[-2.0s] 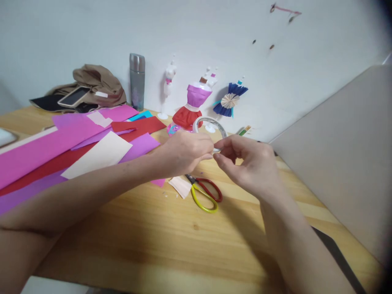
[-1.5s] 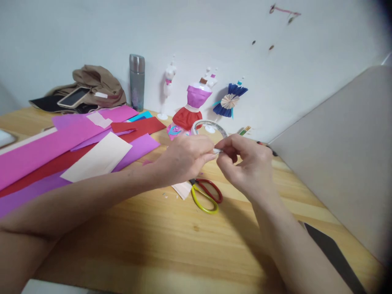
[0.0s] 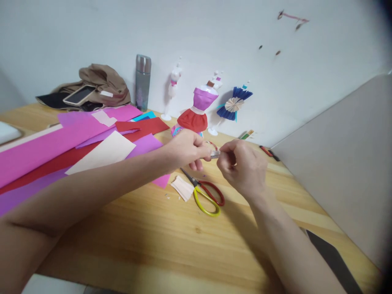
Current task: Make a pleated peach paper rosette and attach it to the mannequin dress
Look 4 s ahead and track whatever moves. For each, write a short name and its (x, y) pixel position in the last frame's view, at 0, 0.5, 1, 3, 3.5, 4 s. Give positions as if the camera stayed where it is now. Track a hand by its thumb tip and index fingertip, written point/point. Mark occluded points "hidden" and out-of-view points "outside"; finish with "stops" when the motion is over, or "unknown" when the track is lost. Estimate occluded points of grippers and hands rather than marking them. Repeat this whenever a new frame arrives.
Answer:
white tape roll: (213, 154) (223, 144) (239, 110) (218, 113) (234, 136) (232, 141)
red and yellow scissors: (203, 192) (203, 192) (203, 192) (273, 194) (254, 185) (257, 188)
short white tape strip: hidden (243, 139) hidden (201, 152) (201, 170) (206, 195)
left hand: (211, 154)/(210, 160) (213, 145)/(213, 152) (213, 107)/(212, 120) (207, 109)/(209, 117) (221, 123)/(222, 137) (218, 129)/(221, 138)
right hand: (225, 154)/(222, 157) (246, 140)/(249, 139) (234, 145)/(241, 147) (268, 193)/(264, 182) (250, 183)/(248, 169) (250, 186)/(250, 186)

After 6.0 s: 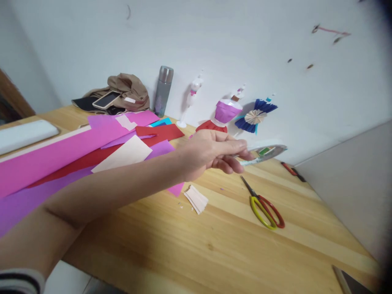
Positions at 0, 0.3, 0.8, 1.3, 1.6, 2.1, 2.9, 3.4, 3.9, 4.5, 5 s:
white tape roll: (263, 154) (245, 161) (241, 181) (242, 172) (248, 172) (263, 175) (222, 180) (222, 183) stops
pleated peach paper: (196, 198) (196, 198) (196, 198) (196, 198) (196, 198) (196, 198) (199, 201) (207, 194) (216, 176) (223, 166) (227, 170)
left hand: (249, 143)/(245, 155) (238, 154)/(235, 163) (235, 174)/(231, 181) (232, 166)/(221, 169) (233, 171)/(218, 174) (262, 172)/(221, 176) (188, 198)/(193, 193) (209, 197)/(199, 189) (216, 180)/(214, 178) (229, 168)/(222, 175) (238, 169)/(228, 181)

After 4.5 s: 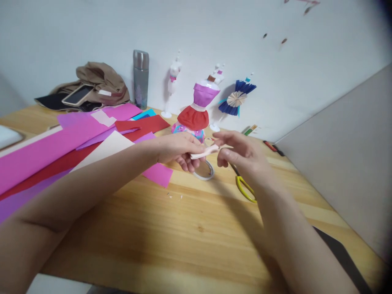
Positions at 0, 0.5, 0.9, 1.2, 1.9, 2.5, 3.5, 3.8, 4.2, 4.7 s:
pleated peach paper: (205, 152) (207, 155) (212, 150) (213, 147) (211, 148) (216, 148) (218, 145) stops
left hand: (210, 153)/(205, 161) (217, 152)/(209, 166) (212, 157)/(210, 158) (209, 159)/(214, 144) (209, 151)/(218, 145) (206, 146)/(213, 143) (206, 141)/(219, 139) (204, 143)/(217, 139) (208, 148)/(219, 143) (205, 146)/(215, 139)
right hand: (216, 150)/(211, 141) (211, 157)/(208, 158) (212, 151)/(211, 152) (213, 147)/(218, 152) (215, 148)/(219, 156) (212, 156)/(217, 146) (226, 145)/(232, 144) (223, 152)/(224, 142) (221, 147)/(221, 151) (224, 145)/(224, 149)

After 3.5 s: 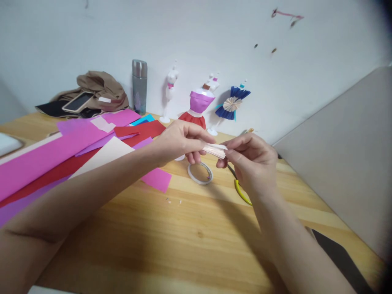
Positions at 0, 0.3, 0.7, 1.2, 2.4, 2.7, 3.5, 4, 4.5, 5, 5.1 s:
pleated peach paper: (214, 150) (213, 150) (212, 152) (212, 150) (212, 149) (212, 149) (209, 153) (211, 156) (206, 155) stops
left hand: (203, 147)/(216, 145) (201, 148)/(214, 144) (205, 153)/(216, 148) (202, 152)/(212, 145) (208, 145)/(207, 143) (206, 147)/(206, 144) (211, 142)/(212, 143) (213, 160)/(198, 166) (209, 154)/(197, 163) (203, 156)/(196, 165) (202, 155)/(198, 164)
right hand: (222, 150)/(228, 149) (219, 158)/(220, 147) (217, 152)/(218, 156) (220, 150)/(221, 154) (221, 147)/(221, 155) (217, 151)/(224, 154) (218, 151)/(227, 153) (214, 155)/(220, 156) (211, 157)/(210, 158) (213, 154)/(215, 154) (214, 155)/(215, 153)

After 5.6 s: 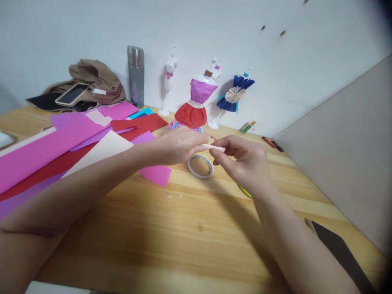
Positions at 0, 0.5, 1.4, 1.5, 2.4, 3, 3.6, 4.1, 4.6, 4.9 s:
white tape roll: (200, 167) (200, 167) (201, 161) (207, 163) (207, 155) (209, 156) (221, 142) (227, 142) (216, 157) (222, 159)
pleated peach paper: (213, 148) (207, 149) (203, 135) (202, 134) (201, 126) (208, 136) (201, 137) (202, 163) (212, 186) (219, 166)
left hand: (208, 147)/(201, 156) (209, 153)/(200, 159) (199, 141)/(194, 147) (201, 140)/(195, 146) (197, 132)/(194, 142) (196, 138)/(195, 144) (198, 140)/(192, 148) (201, 167)/(193, 169) (202, 185)/(194, 187) (212, 169)/(203, 174)
right hand: (207, 150)/(210, 153) (206, 151)/(209, 155) (208, 166)/(212, 168) (213, 163)/(216, 166) (212, 152)/(216, 158) (217, 147)/(220, 153) (217, 148)/(222, 153) (215, 153)/(219, 161) (213, 167)/(221, 174) (215, 161)/(220, 165)

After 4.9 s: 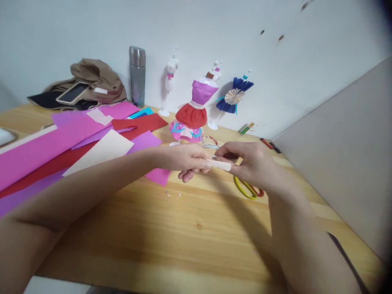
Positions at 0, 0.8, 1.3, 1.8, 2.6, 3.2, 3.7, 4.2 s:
white tape roll: (222, 158) (209, 161) (202, 162) (204, 159) (211, 176) (215, 180) (222, 177) (221, 174)
pleated peach paper: (219, 165) (212, 140) (206, 137) (206, 138) (204, 160) (203, 177) (205, 166) (205, 162)
left hand: (212, 168)/(203, 173) (208, 140)/(202, 154) (198, 137)/(195, 147) (197, 137)/(193, 147) (187, 158)/(190, 167) (196, 176)/(196, 182) (203, 164)/(208, 160) (202, 161)/(219, 133)
right hand: (215, 160)/(220, 164) (206, 148)/(209, 156) (201, 143)/(202, 157) (204, 146)/(201, 156) (207, 166)/(210, 174) (214, 175)/(215, 185) (219, 173)/(214, 180) (215, 170)/(211, 176)

